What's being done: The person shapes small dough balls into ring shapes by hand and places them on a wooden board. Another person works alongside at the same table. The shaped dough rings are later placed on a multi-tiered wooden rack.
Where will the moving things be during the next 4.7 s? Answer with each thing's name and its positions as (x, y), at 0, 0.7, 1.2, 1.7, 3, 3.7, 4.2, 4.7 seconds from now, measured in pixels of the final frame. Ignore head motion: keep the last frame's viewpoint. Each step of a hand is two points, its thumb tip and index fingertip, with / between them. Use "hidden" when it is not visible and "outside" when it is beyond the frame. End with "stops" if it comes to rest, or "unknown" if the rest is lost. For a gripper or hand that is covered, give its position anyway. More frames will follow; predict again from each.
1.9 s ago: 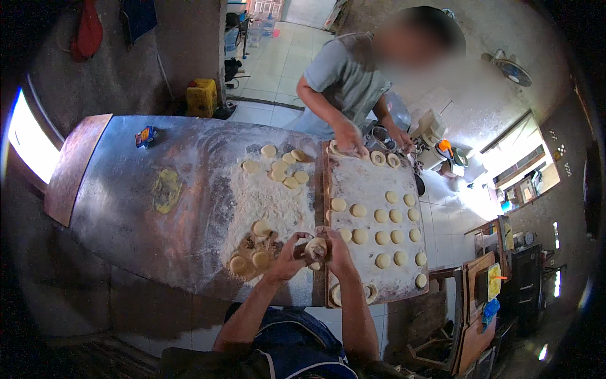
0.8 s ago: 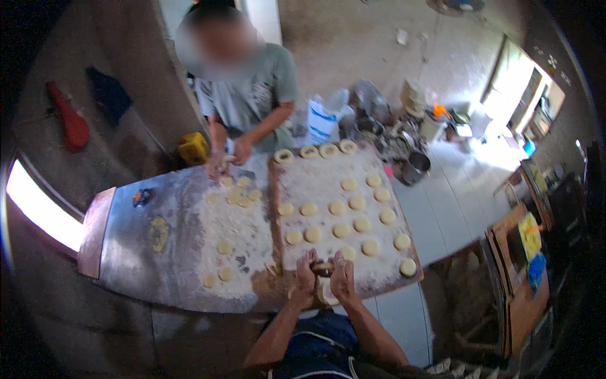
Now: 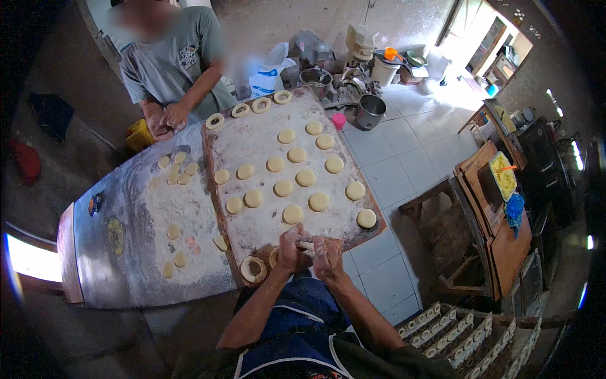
dough piece: (366, 219) (365, 217) (359, 225) (209, 228) (248, 233) (321, 233) (346, 228) (340, 233)
dough piece: (293, 214) (293, 214) (289, 228) (196, 264) (191, 264) stops
left hand: (307, 239)/(307, 232) (309, 239)/(303, 232) (286, 234)/(284, 223) (196, 262)/(187, 253) (236, 217)/(243, 213) (311, 220)/(310, 218) (333, 217)/(325, 216) (324, 207)/(315, 198)
right hand: (313, 243)/(311, 249) (364, 231)/(371, 217) (350, 227)/(355, 213) (214, 226)/(216, 216) (254, 218)/(257, 229) (323, 229)/(320, 231) (348, 239)/(358, 227) (356, 197)/(355, 184)

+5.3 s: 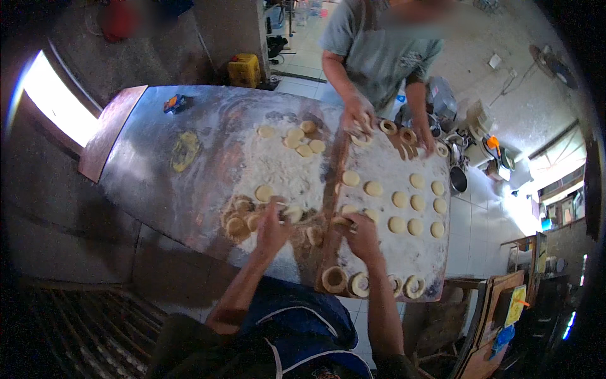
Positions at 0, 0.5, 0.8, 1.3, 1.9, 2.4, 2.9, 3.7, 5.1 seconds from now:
dough piece: (292, 215) (265, 193) stops
dough piece: (341, 224) (286, 209) (291, 214) (316, 226) (374, 245) (414, 274) (430, 291) stops
dough piece: (314, 235) (314, 235) (314, 235) (314, 235) (314, 235) (314, 235) (314, 235) (314, 235) (298, 203)
left hand: (294, 217)/(288, 200) (286, 215)/(280, 204) (290, 217)/(290, 206) (301, 219)/(305, 210) (364, 230)/(369, 229) (416, 259)/(412, 260) (432, 272)/(425, 275) (353, 242)/(350, 232) (270, 214)/(268, 202)
right hand: (342, 227)/(344, 220) (295, 214)/(300, 208) (296, 221)/(306, 203) (338, 216)/(323, 220) (391, 237)/(375, 247) (427, 276)/(412, 273) (440, 293)/(435, 290) (435, 296)/(450, 289) (295, 202)/(302, 195)

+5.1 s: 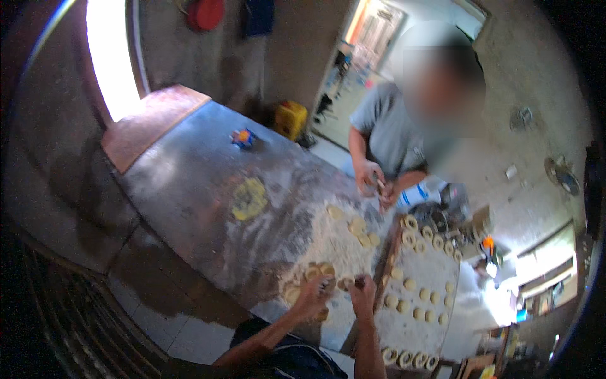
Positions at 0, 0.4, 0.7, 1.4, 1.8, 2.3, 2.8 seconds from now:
dough piece: (347, 283) (338, 285) (330, 289) (355, 305) (374, 306) (402, 322) (397, 333)
left hand: (331, 291)/(329, 279) (328, 289)/(328, 278) (323, 292)/(321, 285) (352, 304)/(354, 296) (373, 310)/(376, 301) (401, 309)/(400, 309) (395, 316)/(393, 323)
right hand: (348, 283)/(354, 278) (340, 286)/(345, 281) (332, 295)/(336, 288) (358, 311)/(363, 295) (390, 303)/(380, 307) (419, 314)/(403, 324) (419, 327)/(401, 336)

